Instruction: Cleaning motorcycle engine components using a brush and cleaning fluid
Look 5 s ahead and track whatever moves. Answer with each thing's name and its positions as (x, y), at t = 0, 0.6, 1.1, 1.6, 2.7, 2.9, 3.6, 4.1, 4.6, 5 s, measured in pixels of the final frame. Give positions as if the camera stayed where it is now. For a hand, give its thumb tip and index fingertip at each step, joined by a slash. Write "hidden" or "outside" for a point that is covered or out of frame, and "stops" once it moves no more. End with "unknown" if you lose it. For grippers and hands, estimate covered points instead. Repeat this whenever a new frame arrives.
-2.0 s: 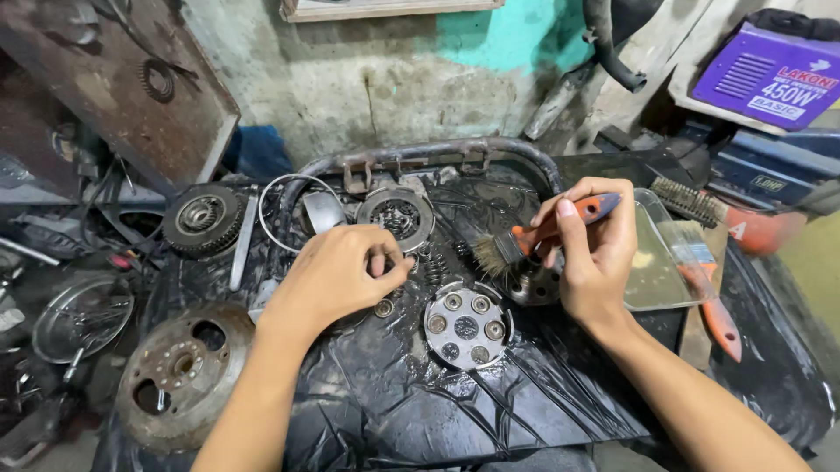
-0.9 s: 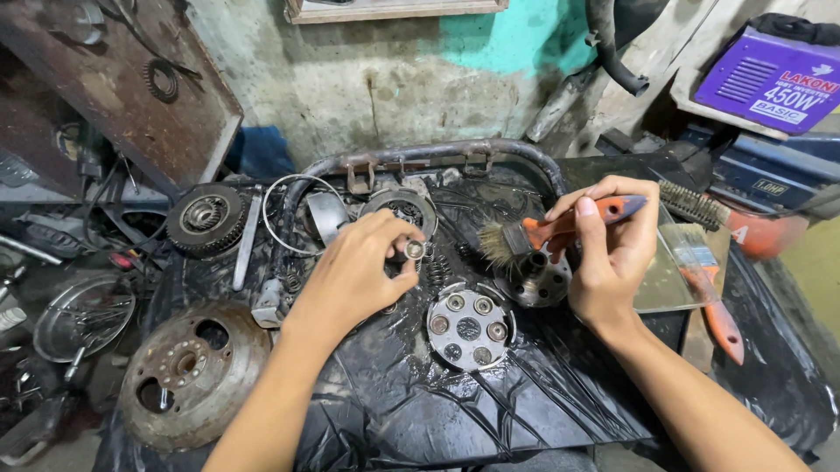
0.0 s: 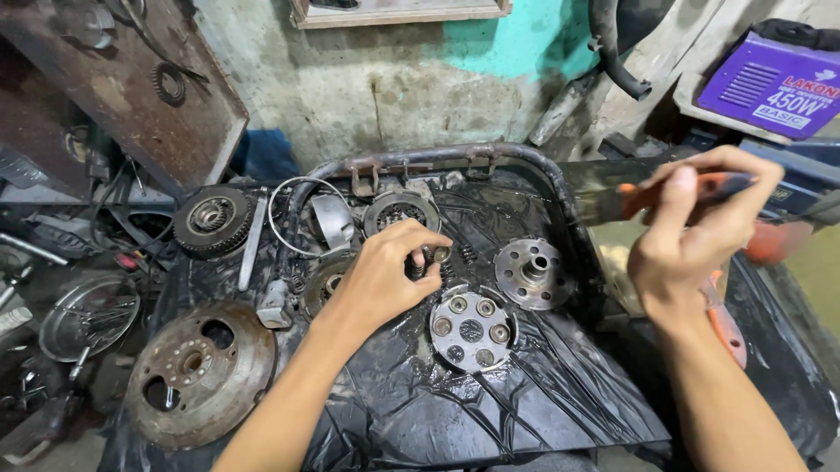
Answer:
orange-handled paintbrush with dirty bristles: (650, 197) (663, 190) (566, 211) (539, 225) (510, 233) (510, 234) (517, 233) (516, 229) (530, 232) (536, 229)
small round metal bushing: (441, 254) (450, 254) (456, 256) (455, 252) (439, 231) (441, 230) (444, 232) (447, 234) stops
left hand: (432, 269)/(450, 247) (452, 270)/(452, 248) (460, 270)/(458, 249) (459, 264)/(452, 241) (435, 241)/(445, 221) (435, 237)/(446, 219) (442, 237)/(448, 222) (446, 238)/(455, 228) (451, 240)/(456, 221) (458, 246)/(458, 218)
right hand: (687, 168)/(697, 165) (663, 160)/(672, 148) (607, 205)/(623, 203) (575, 227)/(586, 219) (530, 237)/(538, 234) (529, 237)/(535, 231) (540, 234)/(548, 231) (540, 225)/(546, 217) (562, 227)/(566, 220) (578, 222)/(582, 216)

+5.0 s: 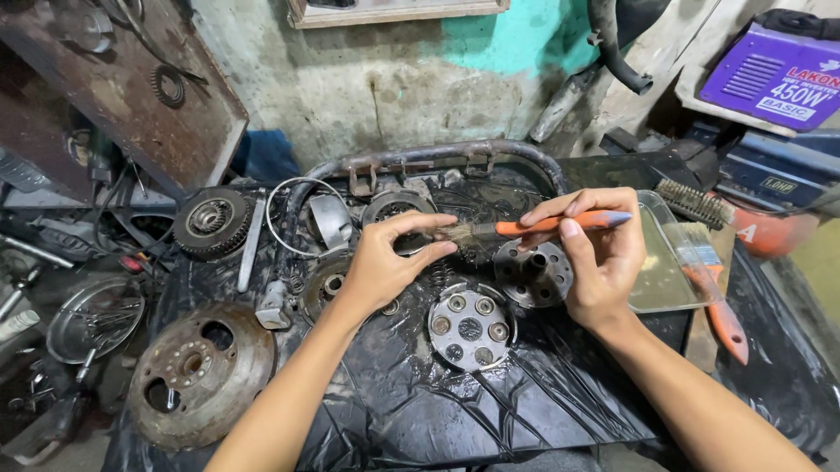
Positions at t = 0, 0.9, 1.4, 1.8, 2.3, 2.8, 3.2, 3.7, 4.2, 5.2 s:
orange-handled paintbrush with dirty bristles: (532, 227) (509, 239) (531, 218) (526, 223) (529, 219) (524, 233) (507, 246) (507, 247) (505, 254) (532, 230)
small round metal bushing: (448, 233) (443, 216) (447, 225) (447, 227) (446, 223) (442, 230) (441, 239) (444, 242) (445, 245) (451, 229)
left hand: (455, 245)/(455, 216) (446, 223)/(445, 204) (449, 233)/(454, 212) (448, 236)/(454, 215) (450, 234)/(450, 212) (446, 241)/(445, 219) (435, 247)/(437, 228) (438, 252)/(446, 224) (443, 254)/(442, 232) (456, 236)/(457, 216)
right hand: (573, 219)/(577, 213) (541, 233)/(544, 226) (564, 214)/(570, 209) (561, 213)/(566, 208) (568, 209)/(572, 205) (553, 230)/(562, 222) (530, 244)/(538, 238) (526, 250)/(533, 246) (524, 256)/(533, 253) (567, 221)/(574, 219)

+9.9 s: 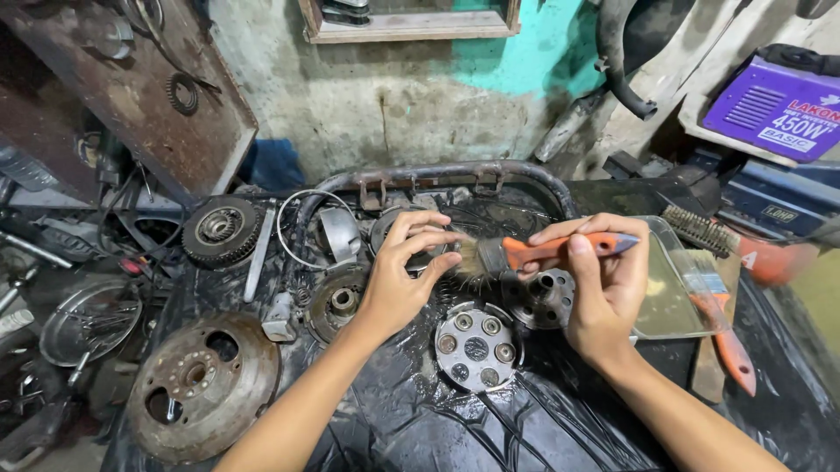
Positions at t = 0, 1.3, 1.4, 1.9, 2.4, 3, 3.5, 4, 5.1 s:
right hand: (588, 237)/(590, 232) (588, 230)/(597, 225) (563, 233)/(586, 223) (569, 230)/(591, 223) (573, 235)/(594, 229) (568, 236)/(588, 232) (575, 234)/(595, 230) (570, 235)/(589, 229) (580, 231)/(599, 226)

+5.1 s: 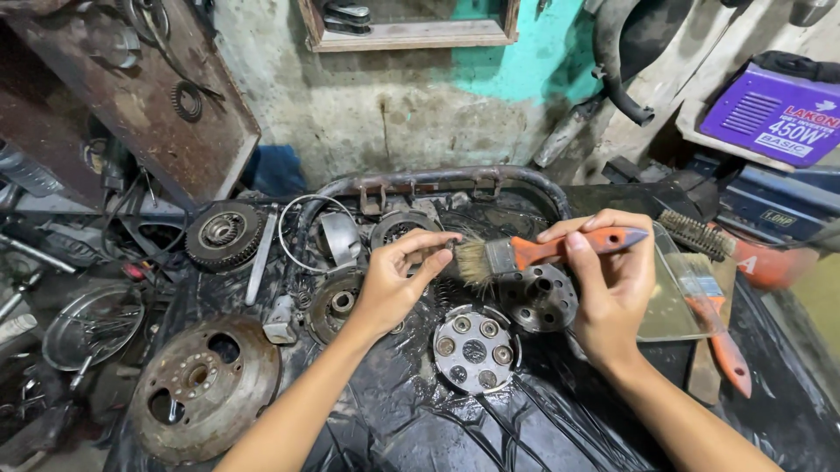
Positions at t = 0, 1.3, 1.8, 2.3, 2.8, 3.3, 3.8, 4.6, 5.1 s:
small round metal bushing: (451, 245) (454, 248) (457, 251) (459, 252) (458, 252) (459, 252) (461, 253) stops
left hand: (451, 251)/(455, 233) (457, 255)/(461, 234) (460, 259)/(463, 239) (463, 260)/(466, 240) (460, 259)/(464, 239) (461, 260)/(464, 240) stops
right hand: (575, 232)/(593, 226) (571, 233)/(587, 226) (569, 236)/(584, 232) (571, 237)/(584, 234) (570, 237)/(586, 233) (571, 234)/(587, 232) (573, 233)/(588, 232) (574, 242)/(584, 238) (563, 249)/(574, 242)

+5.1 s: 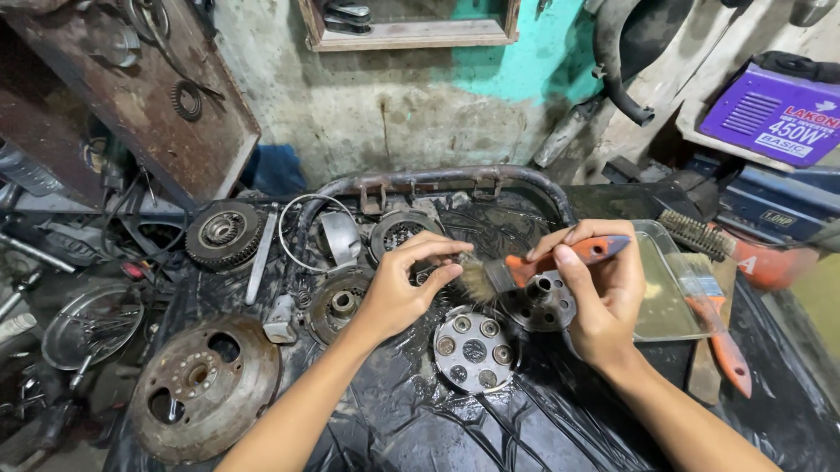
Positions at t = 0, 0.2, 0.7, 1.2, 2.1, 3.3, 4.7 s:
right hand: (563, 249)/(573, 242) (562, 245)/(573, 241) (573, 243)/(582, 240) (551, 244)/(559, 239) (562, 248)/(572, 245) (549, 254)/(557, 248) (557, 247)/(567, 243)

